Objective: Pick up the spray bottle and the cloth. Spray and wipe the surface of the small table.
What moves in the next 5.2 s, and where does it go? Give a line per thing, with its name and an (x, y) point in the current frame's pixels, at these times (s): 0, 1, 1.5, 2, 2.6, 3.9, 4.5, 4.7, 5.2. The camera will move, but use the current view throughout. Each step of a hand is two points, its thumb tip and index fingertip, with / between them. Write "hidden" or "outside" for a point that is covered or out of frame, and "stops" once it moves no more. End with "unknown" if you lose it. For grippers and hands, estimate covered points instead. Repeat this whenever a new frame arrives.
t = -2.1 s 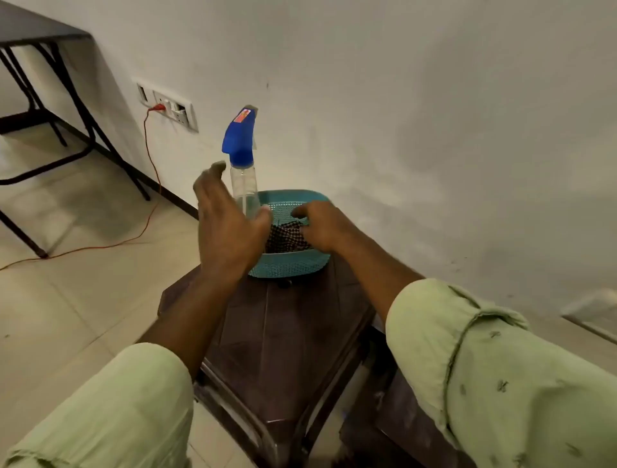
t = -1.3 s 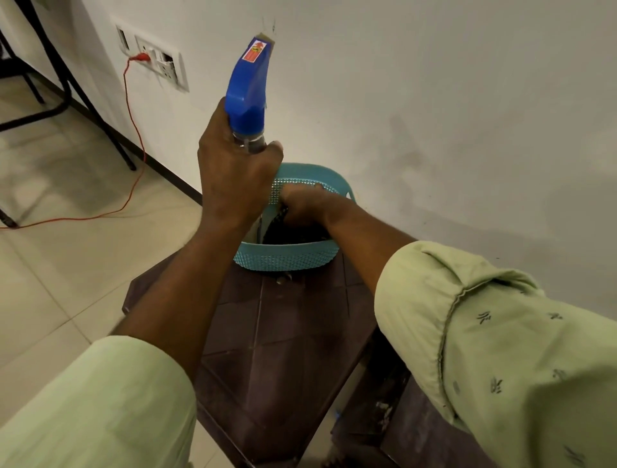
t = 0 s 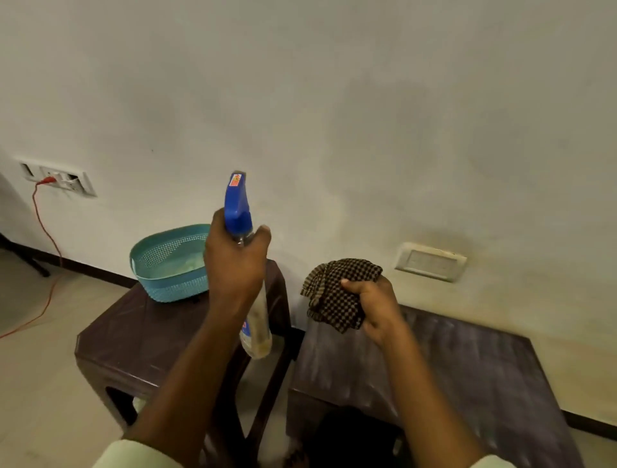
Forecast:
clear spray bottle with blue trigger head: (248, 275) (362, 394) (343, 373) (336, 374) (332, 368) (314, 363) (306, 363) stops
black and beige checkered cloth: (339, 292) (462, 365) (414, 328) (391, 325) (389, 326) (350, 304) (344, 301) (347, 295) (338, 305)
left hand: (264, 223)/(251, 218) (370, 342)/(367, 341) (355, 327)/(352, 329) (350, 328)/(346, 335) (340, 320)/(335, 326) (326, 317)/(322, 326) (316, 319)/(312, 327) stops
right hand: (340, 284)/(346, 272) (469, 352)/(469, 346) (397, 319)/(400, 319) (372, 335)/(381, 315) (372, 336)/(381, 315) (338, 315)/(341, 294) (335, 315)/(333, 293) (335, 306)/(337, 287) (335, 321)/(325, 299)

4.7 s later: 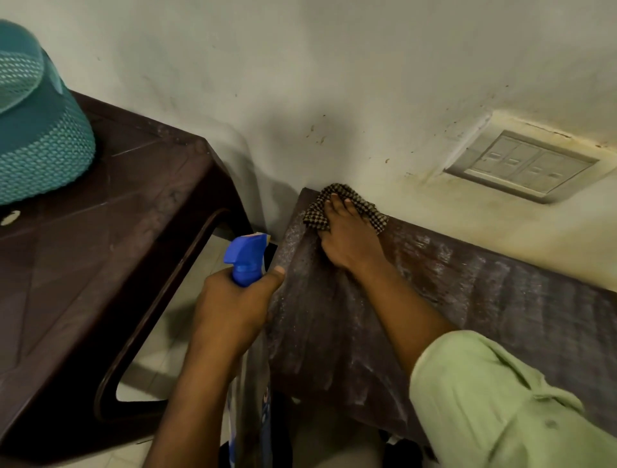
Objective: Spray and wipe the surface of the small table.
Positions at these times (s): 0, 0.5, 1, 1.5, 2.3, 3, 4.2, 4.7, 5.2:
clear spray bottle with blue trigger head: (251, 355) (248, 354) (240, 357) (234, 362) (256, 391) (198, 383) (203, 392) (211, 390) (185, 384)
black and beige checkered cloth: (344, 210) (328, 227) (314, 240) (306, 250) (299, 261) (278, 292) (291, 366) (297, 369) (267, 349)
left hand: (282, 264)/(271, 277) (278, 263)/(267, 277) (273, 262)/(259, 272) (260, 260)/(251, 269) (267, 297)/(257, 296) (213, 300)/(205, 300) (216, 307)/(207, 305) (227, 310)/(220, 307) (198, 301)/(185, 300)
right hand: (322, 228)/(327, 195) (320, 253)/(306, 215) (307, 271)/(290, 229) (296, 284)/(282, 240) (278, 299)/(271, 252) (262, 336)/(251, 285) (270, 426)/(261, 356) (265, 435)/(266, 355) (245, 398)/(231, 340)

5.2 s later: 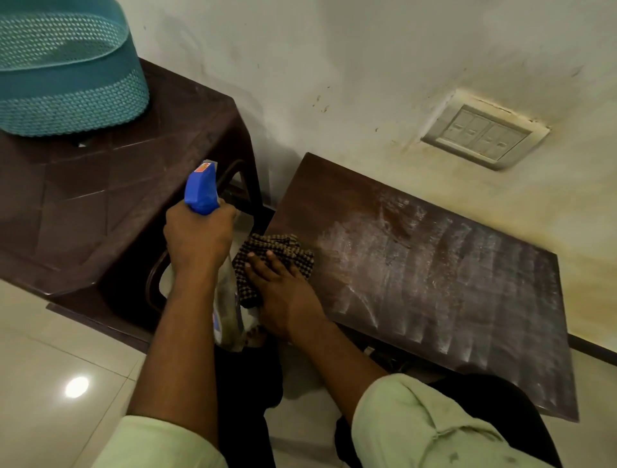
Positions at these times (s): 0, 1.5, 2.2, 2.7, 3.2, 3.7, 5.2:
clear spray bottle with blue trigger head: (220, 262) (292, 329) (294, 322) (290, 315) (284, 307) (289, 303) (321, 305)
black and beige checkered cloth: (273, 267) (399, 320) (406, 312) (350, 288) (333, 264) (331, 239) (377, 280)
left hand: (231, 207)/(224, 202) (312, 269)/(306, 267) (313, 263)/(308, 262) (305, 254)/(299, 252) (299, 247)/(293, 246) (306, 244)/(299, 242) (351, 244)/(343, 247)
right hand: (255, 300)/(245, 258) (377, 347)/(381, 302) (378, 330)/(387, 293) (331, 317)/(326, 274) (317, 300)/(311, 256) (307, 272)/(306, 233) (369, 313)/(354, 270)

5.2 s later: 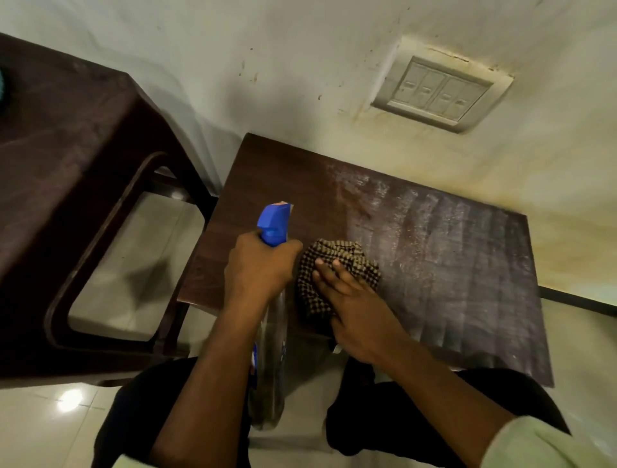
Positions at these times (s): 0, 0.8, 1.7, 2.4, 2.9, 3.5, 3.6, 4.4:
clear spray bottle with blue trigger head: (271, 317) (290, 310) (300, 303) (309, 304) (324, 306) (319, 310) (317, 312) (317, 326)
black and beige checkered cloth: (336, 275) (349, 260) (392, 188) (406, 190) (398, 198) (390, 227) (390, 205) (385, 249)
left hand: (299, 241)/(291, 244) (321, 231)/(313, 238) (333, 229)/(323, 237) (345, 231)/(334, 236) (362, 230)/(351, 237) (356, 236)/(347, 241) (355, 237)/(346, 242) (355, 251)/(344, 255)
right hand: (331, 313)/(311, 266) (345, 294)/(326, 249) (373, 198)/(376, 175) (387, 198)/(389, 176) (382, 216)/(378, 186) (379, 251)/(369, 215) (375, 226)/(369, 195) (369, 274)/(365, 233)

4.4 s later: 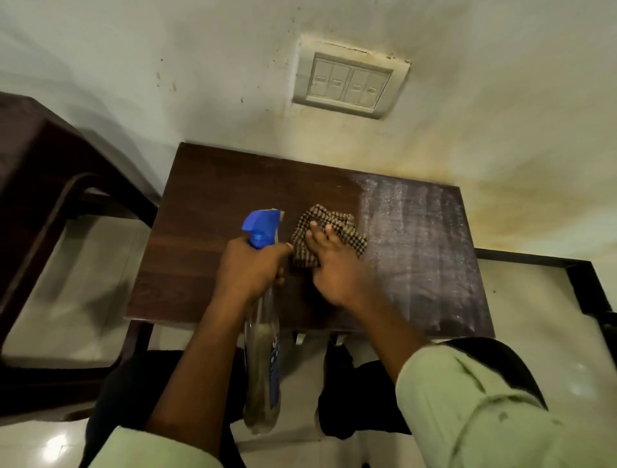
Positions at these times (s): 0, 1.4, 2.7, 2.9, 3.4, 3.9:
clear spray bottle with blue trigger head: (262, 320) (313, 386) (329, 387) (324, 384) (326, 378) (328, 372)
black and beige checkered cloth: (328, 237) (390, 315) (411, 317) (480, 310) (422, 295) (430, 307)
left hand: (290, 243)/(282, 248) (345, 314)/(336, 317) (359, 311)/(351, 313) (352, 308)/(345, 311) (355, 305)/(347, 306) (360, 301)/(352, 308)
right hand: (316, 263)/(308, 224) (378, 345)/(370, 300) (397, 346)/(391, 301) (461, 327)/(463, 295) (404, 322)/(403, 284) (410, 334)/(414, 294)

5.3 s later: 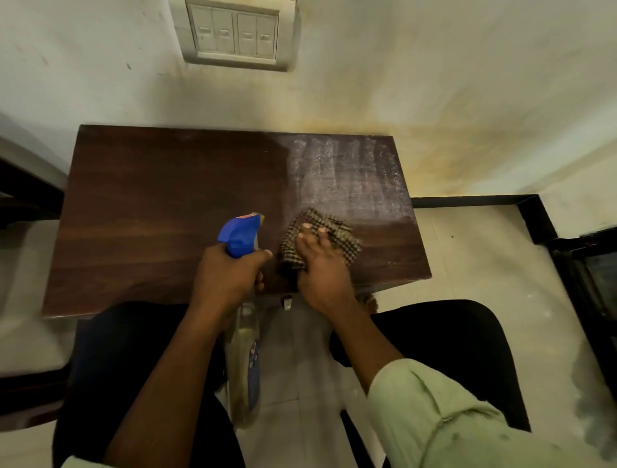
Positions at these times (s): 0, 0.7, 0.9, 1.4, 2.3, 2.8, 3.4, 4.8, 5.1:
clear spray bottle with blue trigger head: (243, 318) (237, 317) (244, 318) (251, 315) (248, 309) (241, 302) (239, 297) (249, 290) (264, 280)
black and beige checkered cloth: (320, 239) (359, 219) (310, 222) (353, 224) (312, 227) (304, 184) (292, 143) (335, 143) (325, 144)
left hand: (267, 251)/(263, 256) (264, 249)/(259, 255) (268, 249)/(263, 254) (275, 247)/(271, 252) (274, 240)/(268, 245) (268, 233)/(262, 239) (267, 232)/(261, 239) (276, 228)/(270, 234) (284, 214)/(278, 221)
right hand: (300, 270)/(300, 229) (340, 237)/(346, 203) (294, 252)/(289, 210) (331, 246)/(336, 210) (302, 263)/(289, 223) (294, 210)/(285, 177) (284, 164)/(272, 138) (316, 153)/(320, 132) (313, 159)/(307, 135)

